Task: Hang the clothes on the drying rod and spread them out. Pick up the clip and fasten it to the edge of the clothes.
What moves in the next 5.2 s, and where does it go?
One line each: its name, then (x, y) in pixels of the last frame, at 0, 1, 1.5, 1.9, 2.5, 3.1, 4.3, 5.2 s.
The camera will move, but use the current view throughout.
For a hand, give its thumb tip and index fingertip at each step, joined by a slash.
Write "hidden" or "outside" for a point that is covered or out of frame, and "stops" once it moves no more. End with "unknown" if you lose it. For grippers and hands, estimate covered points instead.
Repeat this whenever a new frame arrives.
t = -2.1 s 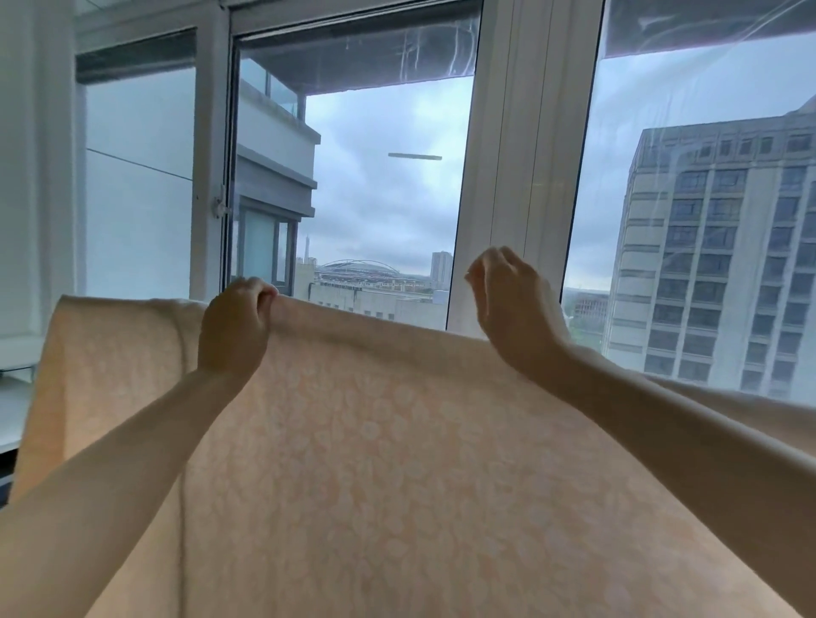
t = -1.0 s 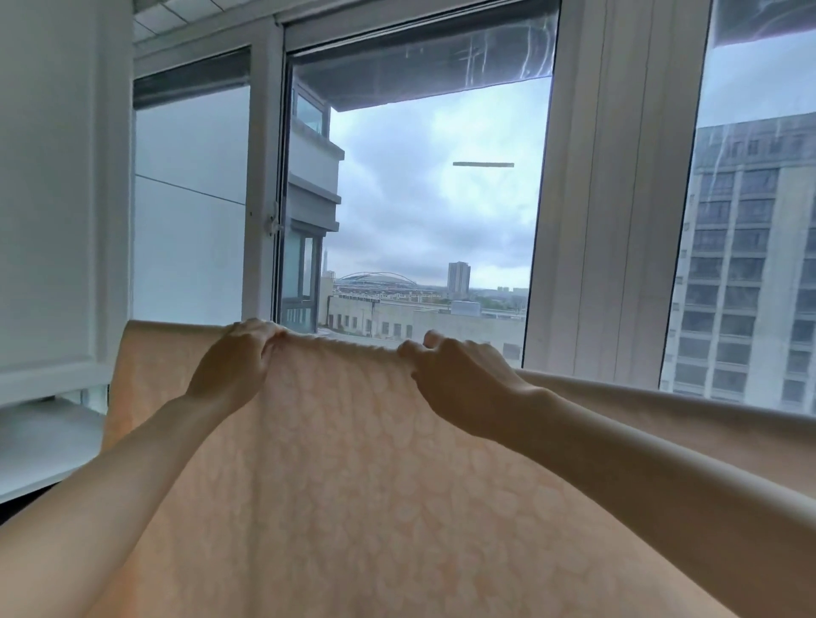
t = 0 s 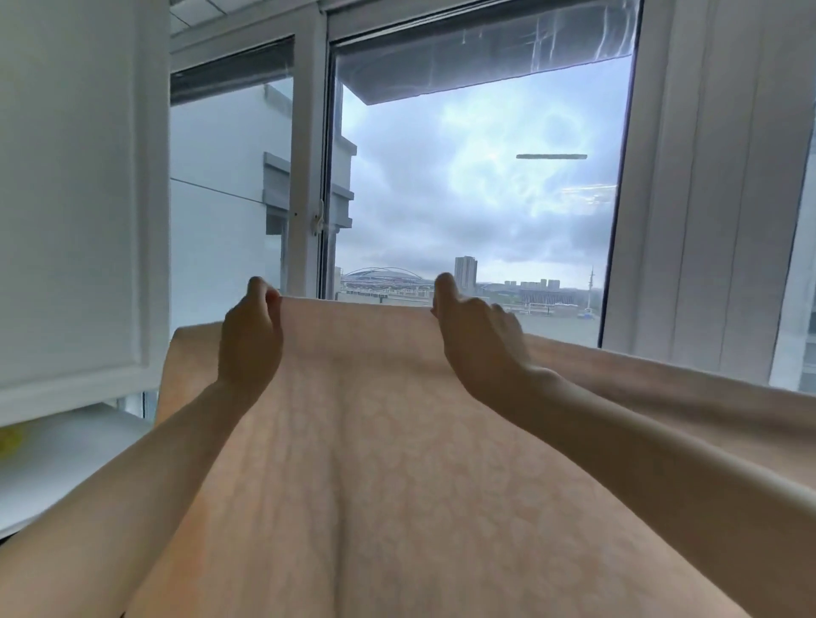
peach patterned sheet: (421, 471) (383, 480) (366, 461) (362, 460) (328, 464) (361, 466) (310, 479) (173, 563)
left hand: (277, 295)/(277, 304) (227, 354)/(230, 351) (171, 337)/(179, 332) (194, 343)/(199, 349) (125, 353)/(131, 356) (163, 330)/(173, 335) (44, 476)/(59, 465) outside
right hand: (455, 315)/(445, 300) (355, 358)/(337, 330) (288, 336)/(293, 341) (263, 333)/(276, 340) (243, 342)/(252, 342) (270, 316)/(269, 327) (132, 412)/(132, 409) outside

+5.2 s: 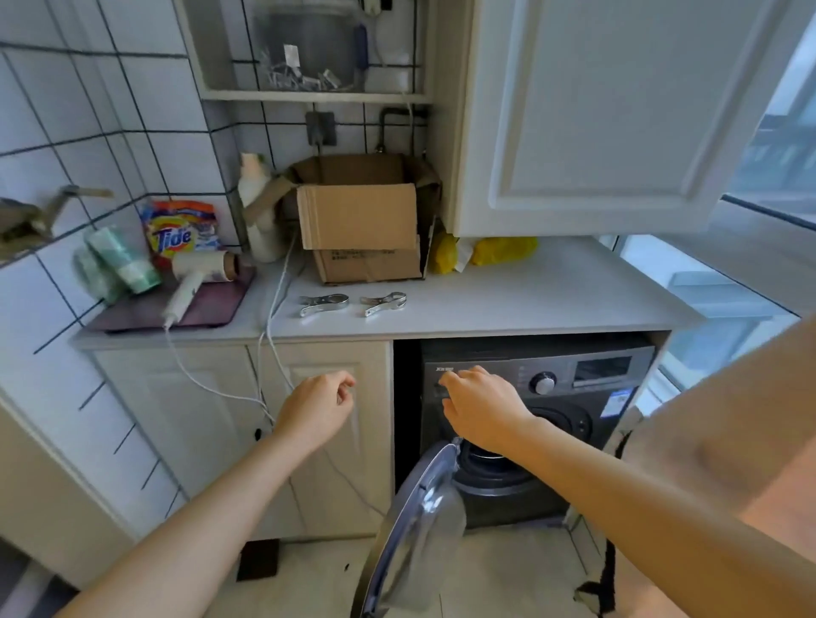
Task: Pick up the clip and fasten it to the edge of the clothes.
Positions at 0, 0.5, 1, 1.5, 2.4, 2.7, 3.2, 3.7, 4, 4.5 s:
large metal clip: (324, 303) (324, 303) (324, 303) (322, 303) (361, 317) (387, 349) (461, 422) (597, 571) outside outside
large metal clip: (384, 303) (384, 303) (384, 303) (395, 297) (420, 315) (437, 364) (508, 482) outside outside outside
left hand: (344, 393)/(356, 385) (307, 330)/(304, 314) (308, 312)/(293, 285) (309, 314)/(297, 294) (375, 317)/(358, 290) (396, 356)/(388, 316) (462, 446)/(475, 395) outside/(623, 532) outside outside
right hand: (448, 389)/(447, 380) (374, 330)/(374, 323) (370, 313)/(361, 287) (369, 314)/(361, 290) (406, 321)/(419, 290) (420, 367)/(445, 333) (482, 484)/(521, 449) outside outside unknown

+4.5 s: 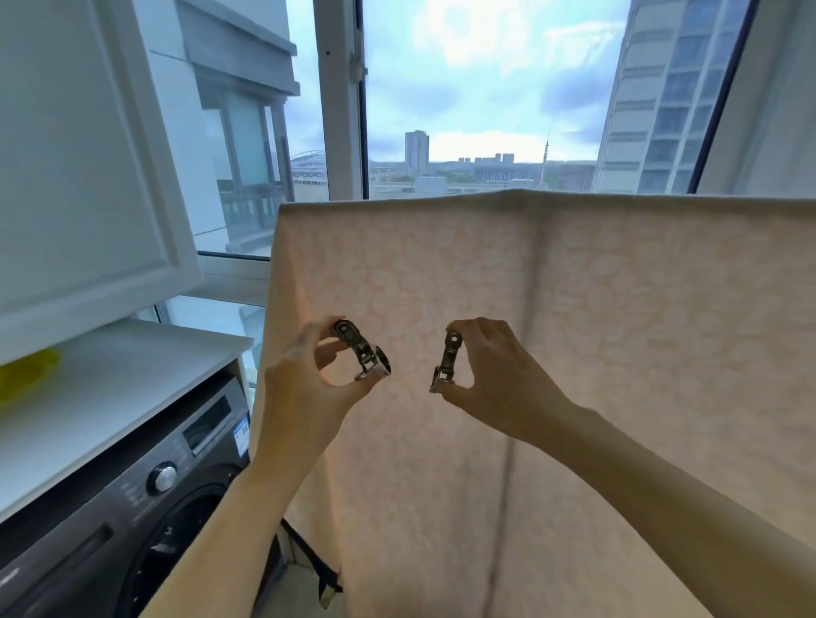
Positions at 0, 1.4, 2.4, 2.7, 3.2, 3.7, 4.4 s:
large metal clip: (362, 349) (386, 176) (377, 187) (377, 187) (377, 187) hidden hidden
large metal clip: (446, 362) (457, 268) (474, 254) (519, 256) (667, 260) outside outside
left hand: (390, 373)/(350, 318) (392, 178)/(383, 133) (438, 202)/(454, 193) (500, 195)/(508, 178) (631, 195)/(639, 183) outside outside
right hand: (433, 377)/(446, 326) (443, 273)/(462, 243) (460, 266)/(475, 218) (506, 263)/(528, 216) (675, 268)/(694, 214) outside outside

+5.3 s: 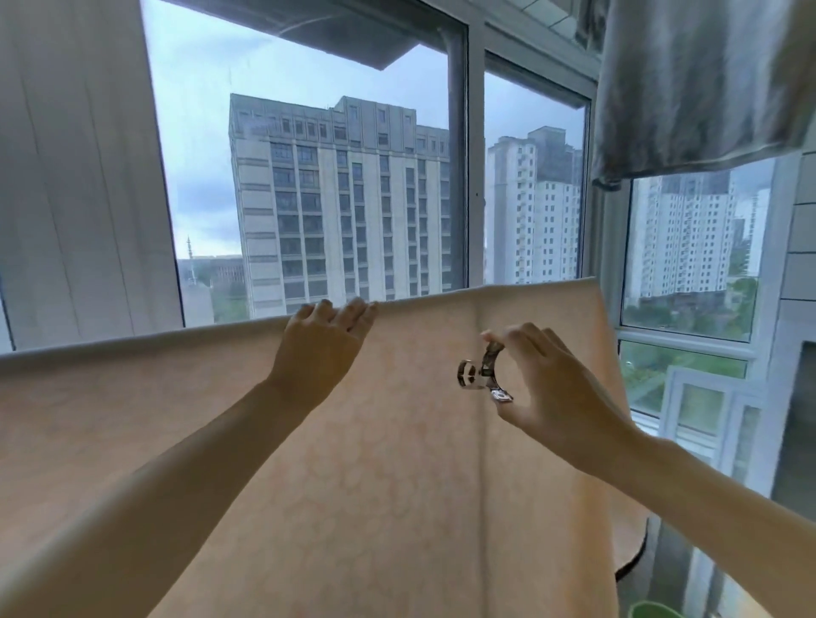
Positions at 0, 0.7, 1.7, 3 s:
large metal clip: (483, 372) (570, 337) (584, 268) (549, 274)
left hand: (333, 326)/(364, 302) (451, 310)/(468, 286) (526, 288)/(520, 281) (519, 292)/(517, 280)
right hand: (496, 403)/(481, 336) (572, 357)/(571, 301) (586, 279)/(580, 236) (554, 272)/(539, 233)

